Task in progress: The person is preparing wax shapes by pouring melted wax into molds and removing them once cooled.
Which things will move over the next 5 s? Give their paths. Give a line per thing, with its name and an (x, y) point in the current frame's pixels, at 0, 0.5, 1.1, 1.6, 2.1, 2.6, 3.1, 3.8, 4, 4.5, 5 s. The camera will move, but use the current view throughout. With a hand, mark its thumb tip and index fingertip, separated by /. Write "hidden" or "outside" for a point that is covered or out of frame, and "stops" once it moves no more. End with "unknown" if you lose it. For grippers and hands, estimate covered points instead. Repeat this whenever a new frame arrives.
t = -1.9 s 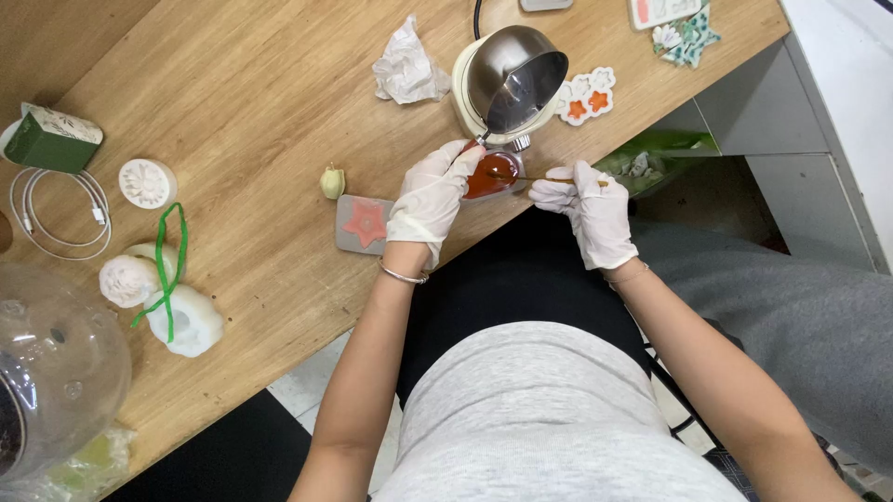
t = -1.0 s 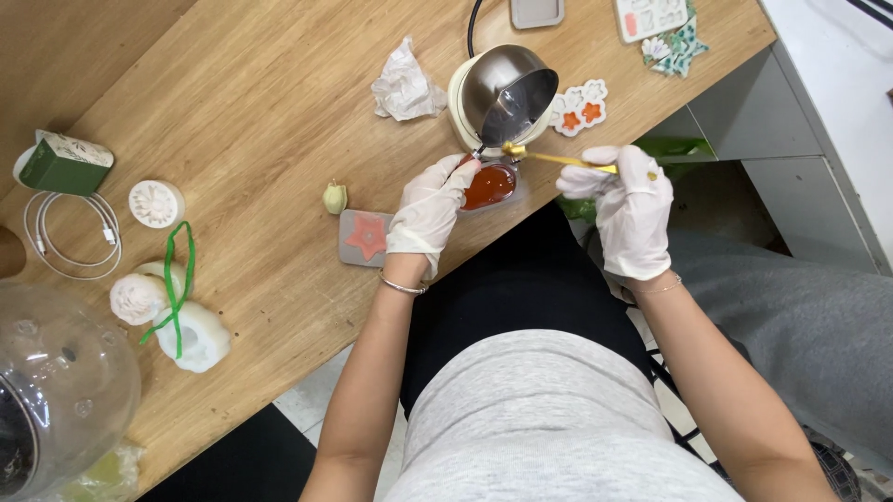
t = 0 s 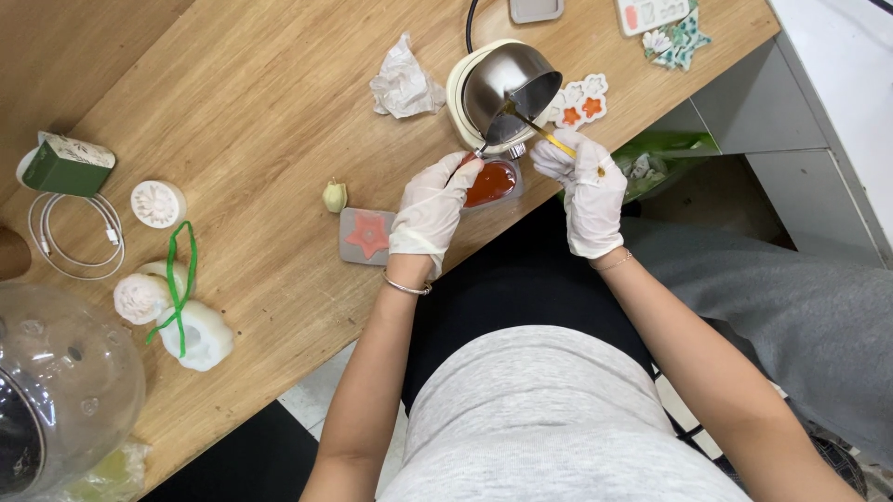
long gold spoon: (550, 138) (547, 148) (554, 184) (560, 183) (557, 183) (570, 117) (553, 133) (544, 151) (562, 172) (534, 194) (572, 197)
left hand: (477, 164)/(472, 157) (476, 164)/(475, 159) (473, 158)/(479, 155) (473, 157)/(477, 154) (472, 156)/(476, 153) (475, 160)/(478, 156) (475, 164)/(474, 159) (475, 162)/(475, 165) (472, 162)/(473, 174) (468, 162)/(472, 173) (477, 163)/(476, 182)
right hand: (587, 144)/(559, 136) (588, 149)/(556, 141) (606, 177)/(573, 179) (598, 158)/(566, 176) (617, 162)/(581, 177) (610, 126)/(585, 116) (587, 140)/(562, 132) (592, 148)/(556, 146) (615, 164)/(578, 169) (551, 231)/(545, 209) (605, 208)/(587, 202)

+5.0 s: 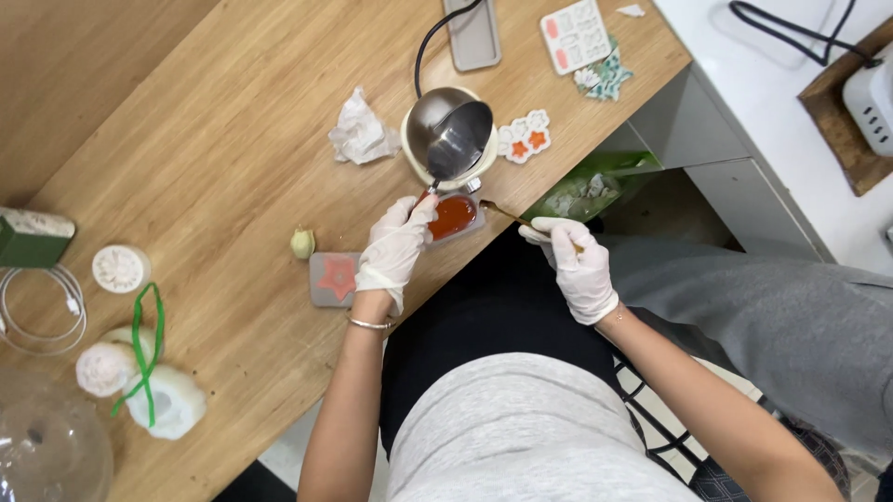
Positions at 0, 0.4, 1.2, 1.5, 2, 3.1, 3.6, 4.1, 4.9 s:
steel melting pot with wooden handle: (449, 134) (428, 141) (392, 166) (407, 166) (403, 150) (413, 126) (400, 130) (401, 131) (419, 129)
long gold spoon: (525, 223) (629, 109) (629, 13) stops
small crumpled white tissue: hidden outside outside outside (437, 107) (396, 142) (486, 120) (407, 138) (374, 146)
left hand: (432, 200)/(434, 217) (426, 205)/(433, 232) (413, 221)/(429, 239) (431, 216)/(433, 229) (418, 205)/(429, 223) (428, 192)/(443, 230) (405, 184)/(420, 226) (407, 185)/(419, 225) (419, 191)/(433, 222)
right hand: (555, 230)/(538, 226) (680, 125)/(657, 122) (650, 16)/(669, 6) outside (461, 109)/(441, 113) (416, 156)/(415, 148) (508, 123)/(509, 110) (435, 135)/(440, 108) (401, 156)/(393, 159)

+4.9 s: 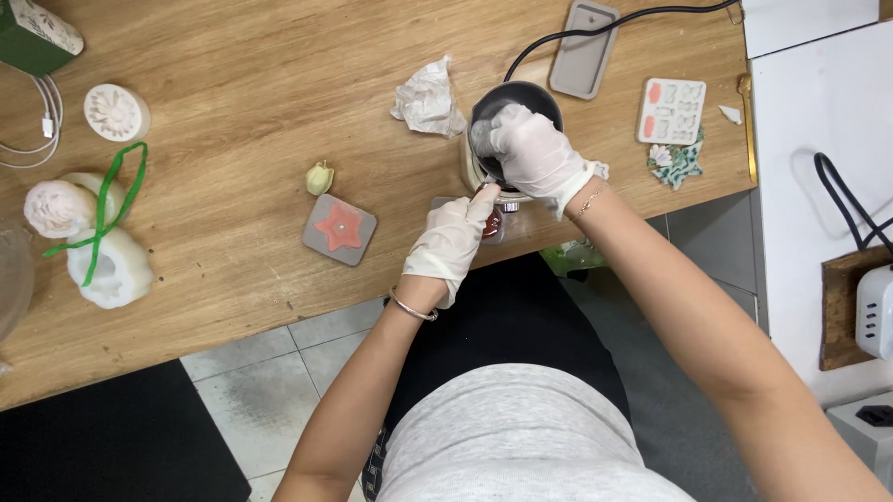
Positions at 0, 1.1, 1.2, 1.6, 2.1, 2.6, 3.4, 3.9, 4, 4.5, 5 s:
steel melting pot with wooden handle: (515, 128) (517, 142) (520, 142) (520, 134) (507, 136) (507, 136) (514, 111) (514, 53) (541, 49) stops
cream electric hot plate: (495, 165) (495, 165) (495, 165) (495, 165) (495, 165) (496, 144) (505, 130) (504, 83) (522, 79) stops
small crumpled white tissue: (488, 134) (527, 133) (515, 121) (506, 138) (636, 135) (606, 113) stops
left hand: (491, 190)/(482, 222) (500, 196)/(493, 244) (502, 196)/(496, 243) (502, 187)/(496, 238) (436, 188)/(457, 205) (483, 192)/(446, 131) (481, 162)/(462, 121) (482, 121)/(466, 83) (454, 131)/(440, 102) (414, 220)/(412, 207) (424, 228)/(418, 211)
right hand: (493, 150)/(483, 149) (530, 143)/(536, 142) (511, 143)/(513, 141) (525, 162)/(529, 172) (653, 140)/(656, 121) (512, 209)/(523, 193) (482, 181)/(491, 178) (496, 138)/(498, 148) (507, 141)/(507, 152) (546, 219)/(536, 212) (539, 222)/(529, 209)

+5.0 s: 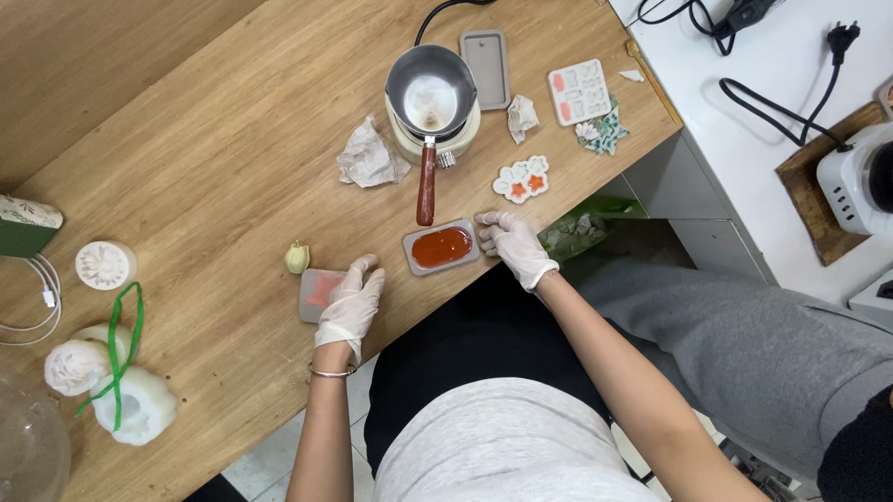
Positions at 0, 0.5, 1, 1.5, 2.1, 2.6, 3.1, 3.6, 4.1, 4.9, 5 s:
grey square star mold: (322, 296) (322, 296) (322, 296) (317, 294) (330, 303) (395, 269) (443, 238) (446, 221) (439, 237) (444, 234) (446, 234)
pink wax star: (325, 290) (325, 290) (325, 290) (317, 291) (331, 300) (399, 269) (447, 240) (451, 226) (437, 235) (446, 234) (449, 234)
grey oval-cavity mold with red wax: (441, 247) (444, 246) (446, 238) (437, 241) (413, 257) stops
left hand: (381, 272)/(374, 259) (382, 277)/(379, 267) (369, 306)/(367, 325) (319, 308)/(267, 294) (312, 316)/(310, 303) (364, 288)/(367, 256) (415, 265)/(415, 238) (417, 253)/(416, 225) (383, 230)/(397, 219) (382, 225)/(396, 227) (386, 224)/(399, 229)
right hand: (490, 232)/(477, 223) (485, 230)/(471, 222) (484, 231)/(475, 221) (479, 234)/(473, 221) (439, 278)/(436, 254) (385, 326)/(379, 240) (434, 291)/(441, 201) (430, 267)/(447, 182) (467, 218)/(487, 143) (498, 189)/(495, 207) (491, 191)/(485, 209)

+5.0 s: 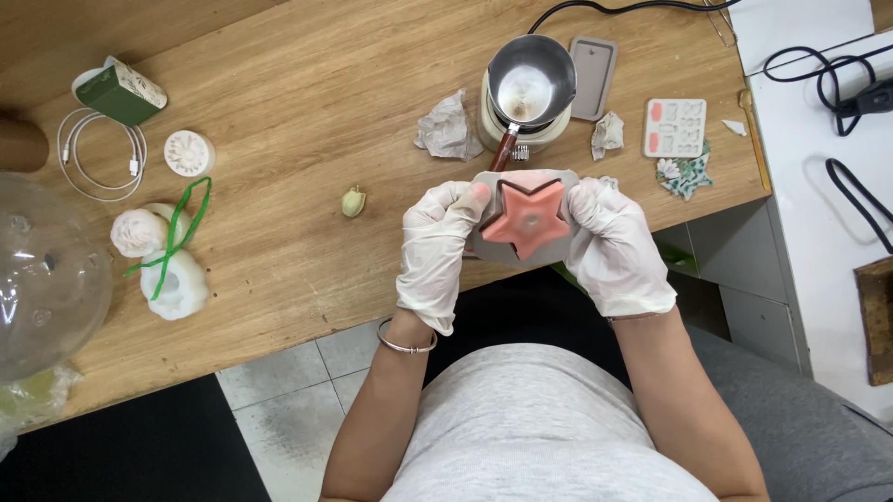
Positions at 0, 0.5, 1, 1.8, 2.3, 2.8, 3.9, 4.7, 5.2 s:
grey square star mold: (525, 216) (516, 229) (519, 228) (483, 199) (509, 196) (524, 204) (501, 204) (390, 248) (382, 246)
pink wax star: (527, 218) (518, 219) (523, 208) (514, 198) (541, 207) (558, 217) (559, 209) (543, 207) (584, 128)
left hand: (479, 188)/(486, 197) (468, 190)/(490, 189) (474, 195)/(490, 192) (496, 216)/(470, 191) (519, 228)/(502, 196) (539, 243)/(526, 201) (511, 225)/(505, 180) (377, 252)/(358, 230) (378, 248)/(357, 219)
right hand: (582, 189)/(570, 203) (570, 199)/(541, 190) (561, 188)/(537, 179) (490, 255)/(510, 176) (517, 228)/(526, 189) (533, 234)/(546, 180) (570, 193)/(556, 159) (580, 171)/(518, 153) (586, 107)/(577, 82)

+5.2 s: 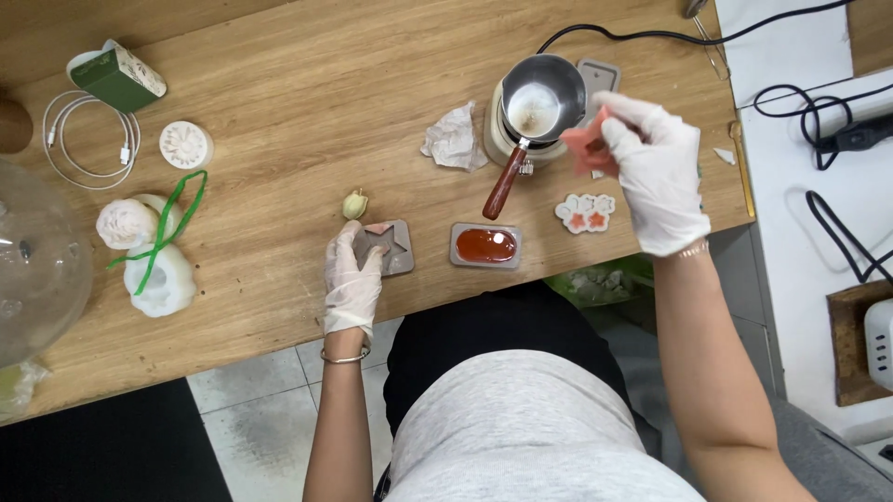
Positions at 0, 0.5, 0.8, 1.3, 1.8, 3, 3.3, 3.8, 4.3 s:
large crumpled white tissue: (455, 139) (455, 139) (455, 139) (446, 140) (384, 136) stops
pink wax star: (592, 144) (528, 110) stops
grey oval-cavity mold with red wax: (486, 245) (486, 245) (486, 245) (486, 245) (486, 245) (467, 247) (457, 245) (444, 237) (438, 237)
left hand: (380, 251)/(361, 220) (374, 262)/(358, 234) (440, 205)/(413, 145) (456, 153)/(447, 145) (413, 197)/(362, 145) (415, 293)/(411, 278) (404, 304)/(402, 291) (399, 315)/(397, 306) (400, 313)/(400, 303)
right hand: (601, 123)/(593, 99) (597, 73)/(598, 55) (634, 198)/(632, 183) (602, 243)/(601, 228) (593, 247)/(593, 234) (512, 248)/(504, 235) (499, 249)/(495, 234) (485, 236)/(480, 220) (487, 221)/(477, 215)

